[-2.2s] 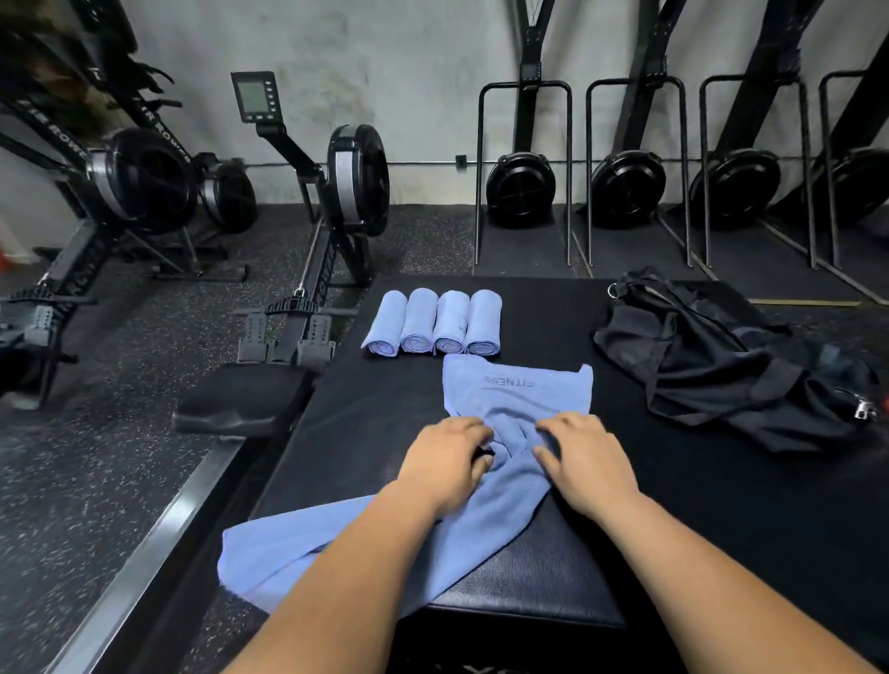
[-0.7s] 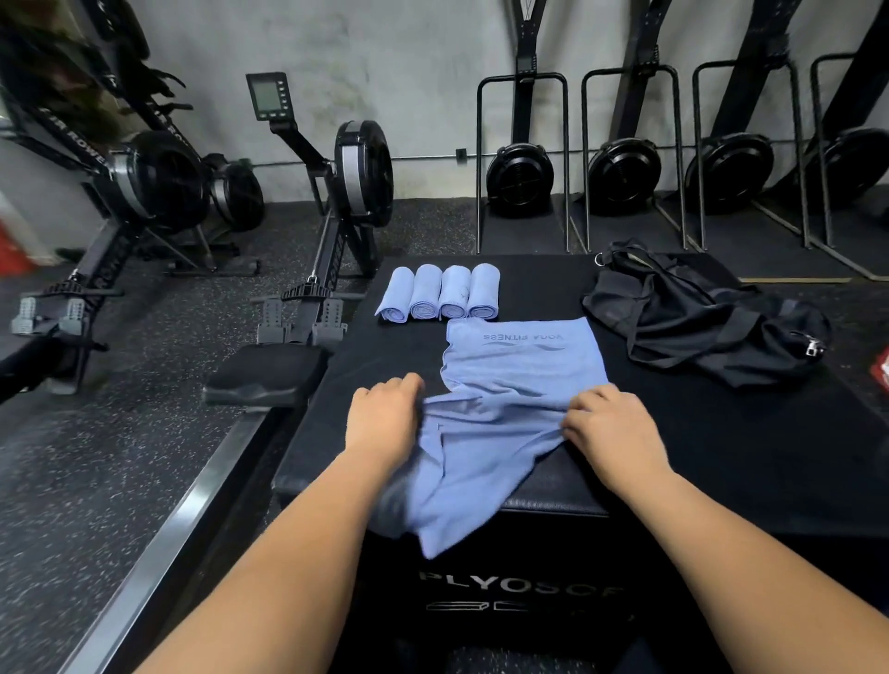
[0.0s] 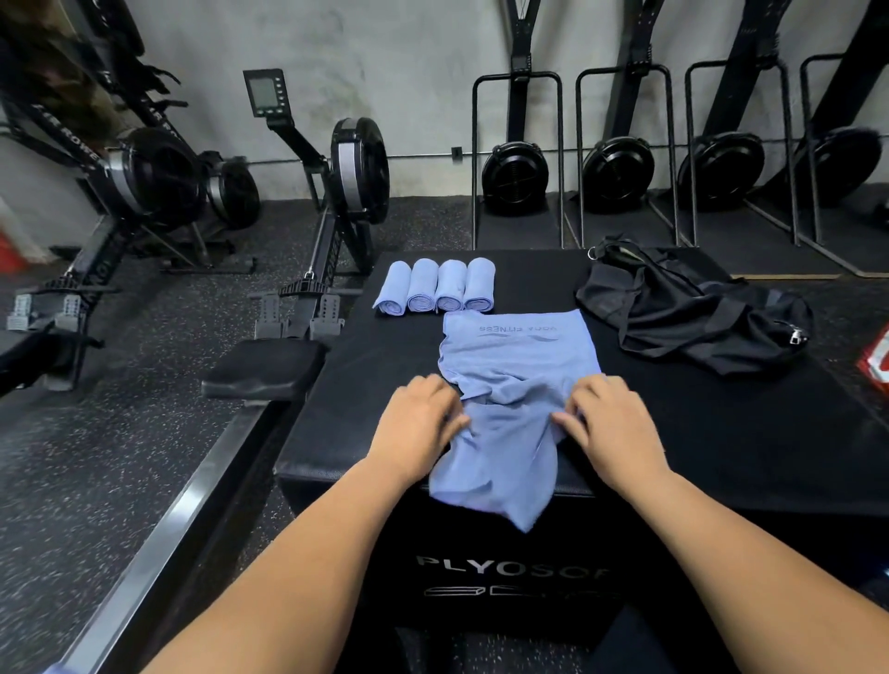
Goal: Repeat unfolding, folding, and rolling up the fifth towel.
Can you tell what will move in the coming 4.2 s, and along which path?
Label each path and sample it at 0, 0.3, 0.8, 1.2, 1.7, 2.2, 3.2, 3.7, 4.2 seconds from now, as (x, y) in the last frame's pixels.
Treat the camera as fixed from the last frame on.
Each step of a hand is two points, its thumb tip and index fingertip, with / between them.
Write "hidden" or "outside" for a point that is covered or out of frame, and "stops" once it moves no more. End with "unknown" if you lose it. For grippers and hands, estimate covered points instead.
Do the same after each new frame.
light blue towel: (511, 407) (519, 409) (524, 408) (525, 405) (522, 378) (521, 379) (532, 405) (521, 413) (525, 419)
left hand: (467, 418)/(451, 418) (454, 443)/(469, 423) (481, 451)/(469, 446) (461, 452)/(463, 445) (453, 373)/(442, 377) (479, 418)/(478, 404) (452, 370)/(435, 374) (456, 423)/(459, 417) (446, 371)/(448, 378)
right hand: (557, 419)/(578, 420) (583, 445)/(564, 434) (569, 454)/(587, 456) (561, 478)/(554, 460) (622, 387)/(608, 374) (577, 427)/(573, 416) (624, 367)/(623, 364) (585, 424)/(590, 419) (605, 366)/(604, 367)

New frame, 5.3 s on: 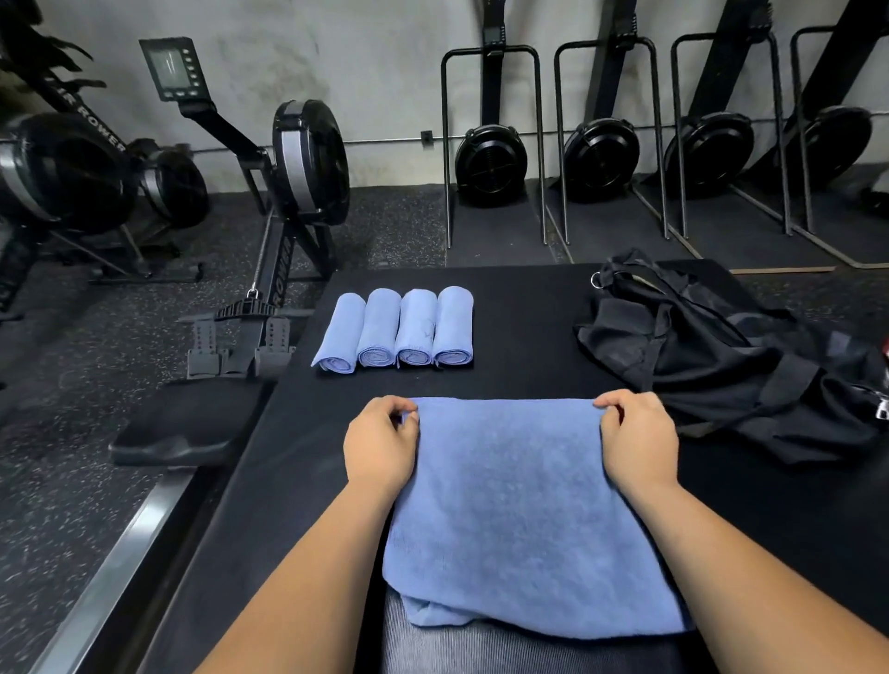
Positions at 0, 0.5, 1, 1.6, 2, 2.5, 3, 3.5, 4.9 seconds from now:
light blue towel: (517, 507) (518, 510) (522, 503) (532, 498) (532, 473) (541, 467) (554, 582) (520, 606) (518, 517)
left hand: (410, 416)/(416, 411) (415, 403)/(413, 405) (413, 411)/(410, 411) (369, 373)/(368, 377) (322, 303)/(311, 314) (218, 249)/(202, 262) (245, 323)/(257, 336) (351, 437)/(354, 450) (399, 582)/(394, 558)
right hand: (618, 412)/(598, 405) (603, 414)/(604, 408) (605, 402)/(606, 399) (674, 353)/(673, 350) (739, 299)/(752, 288) outside (858, 297)/(847, 310) (660, 422)/(649, 427) (471, 583)/(471, 510)

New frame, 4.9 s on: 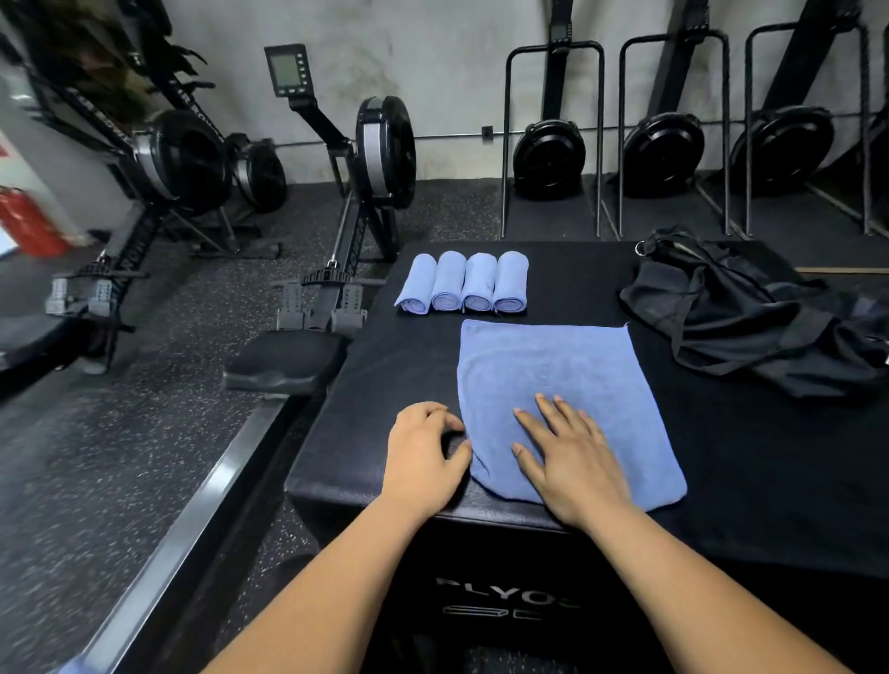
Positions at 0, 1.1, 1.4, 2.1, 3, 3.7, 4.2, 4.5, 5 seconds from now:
light blue towel: (558, 406) (557, 413) (558, 413) (559, 415) (550, 414) (555, 417) (558, 418) (557, 416) (555, 433)
left hand: (466, 442)/(462, 430) (470, 477)/(452, 480) (465, 488)/(455, 478) (473, 485)/(459, 447) (501, 461)/(511, 425) (581, 484)/(570, 431) (580, 479)/(567, 425) (534, 473)/(516, 418) (494, 533)/(495, 475)
right hand: (520, 443)/(521, 406) (532, 442)/(530, 421) (543, 444)/(548, 435) (541, 448)/(550, 442) (628, 449)/(639, 433) (670, 511)/(660, 461) (630, 492)/(633, 443) (611, 503)/(625, 447) (617, 541)/(615, 496)

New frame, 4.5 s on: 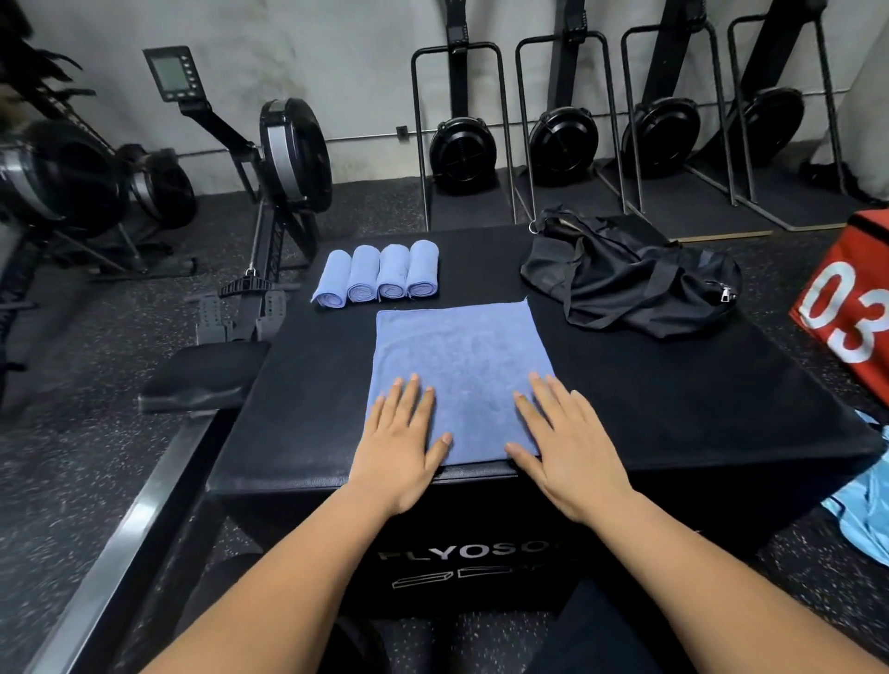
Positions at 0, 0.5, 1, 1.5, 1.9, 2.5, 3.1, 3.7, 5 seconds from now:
light blue towel: (461, 378) (459, 392) (456, 395) (449, 401) (455, 383) (456, 373) (457, 371) (455, 373) (465, 373)
left hand: (445, 432)/(427, 387) (413, 490)/(411, 440) (363, 468)/(362, 464) (341, 428)/(337, 435) (353, 364)/(353, 376) (374, 362)/(377, 349) (405, 353)/(395, 332) (452, 374)/(427, 340) (420, 401)/(421, 368)
right hand: (510, 444)/(522, 397) (517, 475)/(516, 439) (564, 457)/(563, 440) (567, 409)/(573, 408) (545, 346)/(545, 345) (531, 342)/(523, 336) (503, 339)/(509, 330) (459, 365)/(467, 335) (439, 380)/(450, 350)

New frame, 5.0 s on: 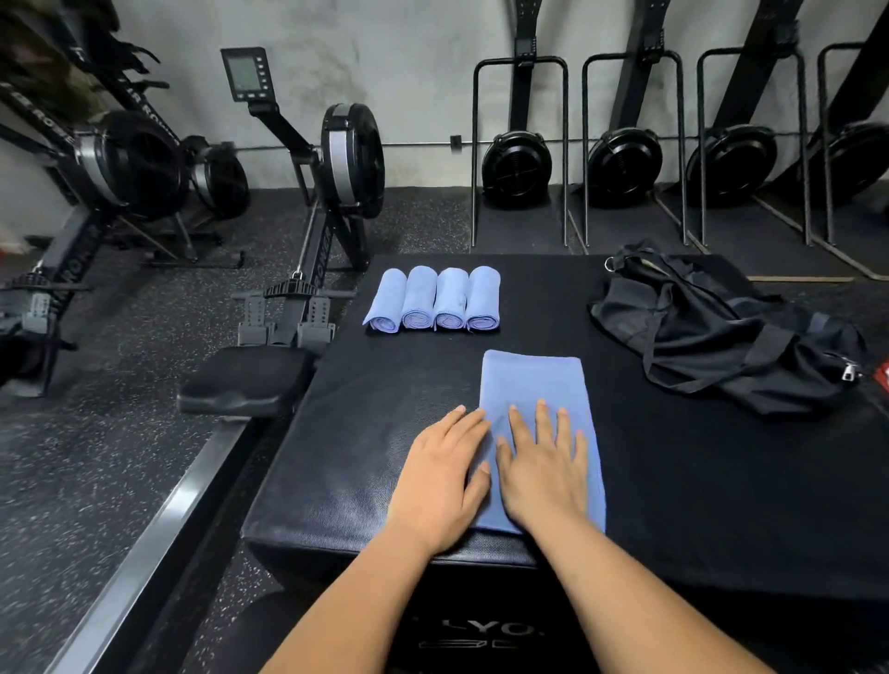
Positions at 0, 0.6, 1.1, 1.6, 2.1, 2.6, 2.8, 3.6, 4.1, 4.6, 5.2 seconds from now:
left hand: (485, 463)/(487, 422) (504, 502)/(505, 452) (504, 504)/(493, 494) (494, 518)/(493, 497) (489, 483)/(484, 480) (487, 486)/(473, 483) (484, 485)/(484, 479) (484, 481)/(485, 467) (482, 475)/(469, 488) (480, 481)/(480, 465) (475, 472)/(474, 479)
right hand: (505, 436)/(518, 401) (549, 491)/(544, 443) (546, 537)/(551, 506) (559, 504)/(564, 499) (578, 496)/(589, 500) (592, 503)/(593, 489) (589, 500)/(591, 496) (594, 494)/(598, 487) (591, 486)/(609, 500) (596, 487)/(594, 470) (586, 482)/(599, 491)

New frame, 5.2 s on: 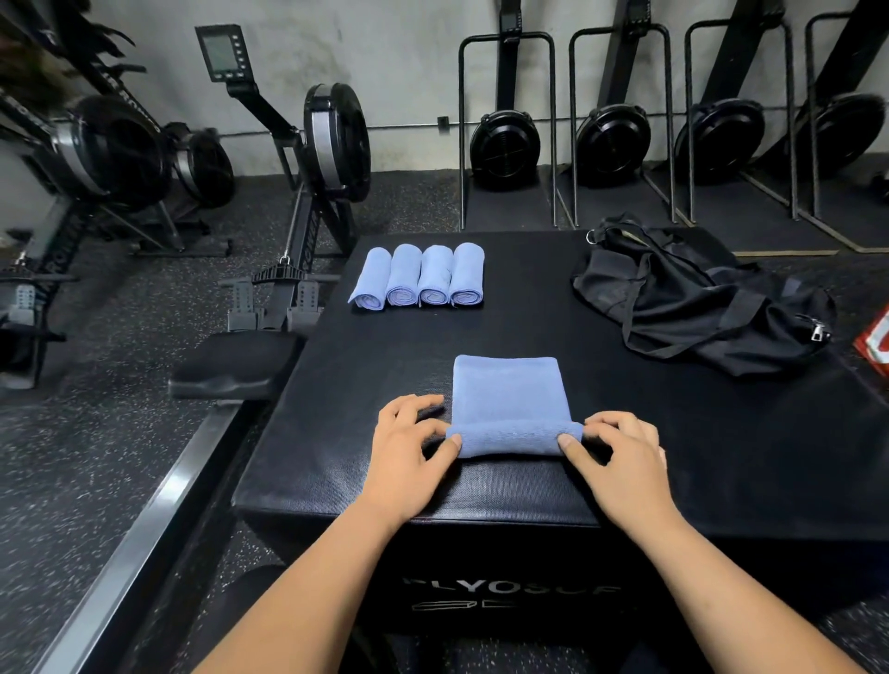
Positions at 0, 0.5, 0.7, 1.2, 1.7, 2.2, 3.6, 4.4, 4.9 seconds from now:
light blue towel: (511, 410) (509, 410) (509, 407) (510, 414) (511, 427) (512, 427) (522, 386) (505, 288) (496, 268)
left hand: (456, 435)/(456, 443) (456, 435)/(459, 429) (461, 435)/(458, 420) (457, 433)/(454, 432) (456, 438)/(459, 426) (458, 435)/(450, 430) (505, 405)/(503, 374) (477, 337)/(455, 314) (477, 338)/(456, 317)
right hand: (563, 442)/(576, 450) (567, 442)/(571, 428) (572, 439)/(572, 423) (569, 440)/(575, 436) (572, 441)/(570, 432) (564, 437)/(569, 431) (528, 434)/(532, 388) (519, 318)/(526, 288) (503, 297)/(508, 269)

